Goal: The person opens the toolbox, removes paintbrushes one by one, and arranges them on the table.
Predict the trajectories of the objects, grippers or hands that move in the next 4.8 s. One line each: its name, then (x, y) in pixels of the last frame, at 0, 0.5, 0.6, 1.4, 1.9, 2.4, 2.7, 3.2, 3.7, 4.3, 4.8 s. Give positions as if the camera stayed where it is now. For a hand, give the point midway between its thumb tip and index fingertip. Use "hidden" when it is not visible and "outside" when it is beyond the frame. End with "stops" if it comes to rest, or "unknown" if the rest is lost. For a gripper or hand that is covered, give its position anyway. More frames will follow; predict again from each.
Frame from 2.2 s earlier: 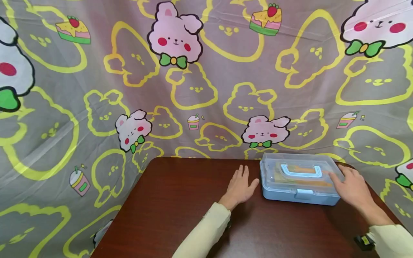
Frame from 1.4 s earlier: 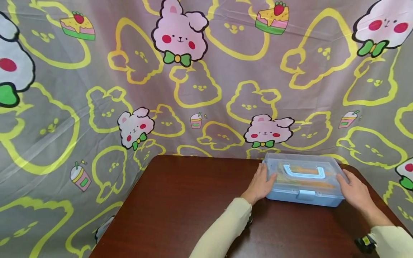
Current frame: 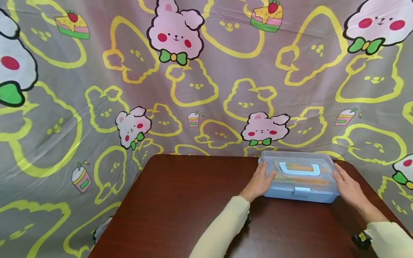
blue plastic toolbox with clear lid: (299, 177) (295, 179) (293, 180) (284, 182) (278, 183) (271, 184) (267, 184) (259, 185) (254, 186) (251, 189) (249, 191)
right hand: (338, 167) (333, 170) (332, 171) (320, 172) (313, 174) (306, 175) (300, 175) (292, 176) (287, 177) (282, 180) (281, 183)

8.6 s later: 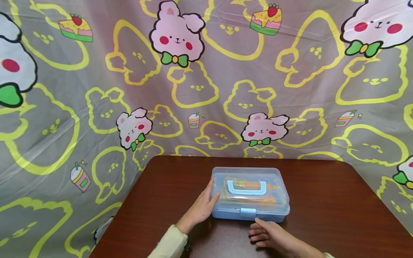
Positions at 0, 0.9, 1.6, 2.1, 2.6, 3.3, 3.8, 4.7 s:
right hand: (253, 226) (254, 217) (253, 216) (253, 216) (253, 216) (253, 214) (252, 216) (254, 217)

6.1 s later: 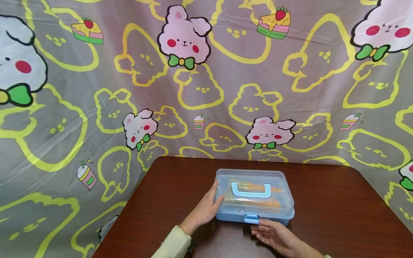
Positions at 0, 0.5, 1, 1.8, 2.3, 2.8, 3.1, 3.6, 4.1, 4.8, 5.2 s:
right hand: (257, 223) (256, 224) (269, 227) (297, 203) (288, 201) (286, 200) (287, 200) (287, 200) (287, 199) (287, 201) (288, 203)

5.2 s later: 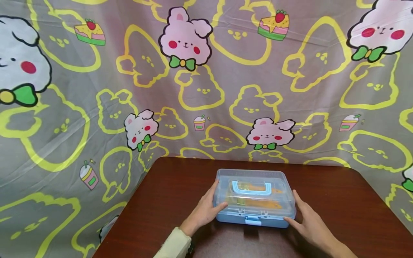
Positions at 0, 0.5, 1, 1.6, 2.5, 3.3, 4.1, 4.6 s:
blue plastic toolbox with clear lid: (254, 198) (253, 198) (254, 196) (253, 196) (253, 193) stops
left hand: (222, 191) (219, 193) (224, 196) (224, 198) (224, 199) (221, 200) stops
right hand: (289, 204) (289, 202) (292, 193) (291, 187) (289, 169) (285, 154) stops

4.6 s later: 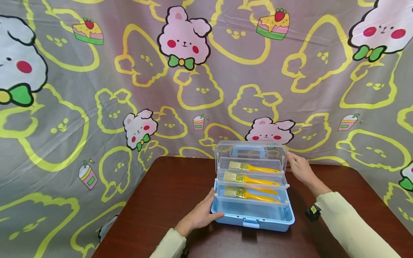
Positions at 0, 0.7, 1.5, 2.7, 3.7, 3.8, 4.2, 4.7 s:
right hand: (286, 154) (282, 156) (281, 159) (280, 164) (281, 170) (280, 171) (279, 171) (283, 170)

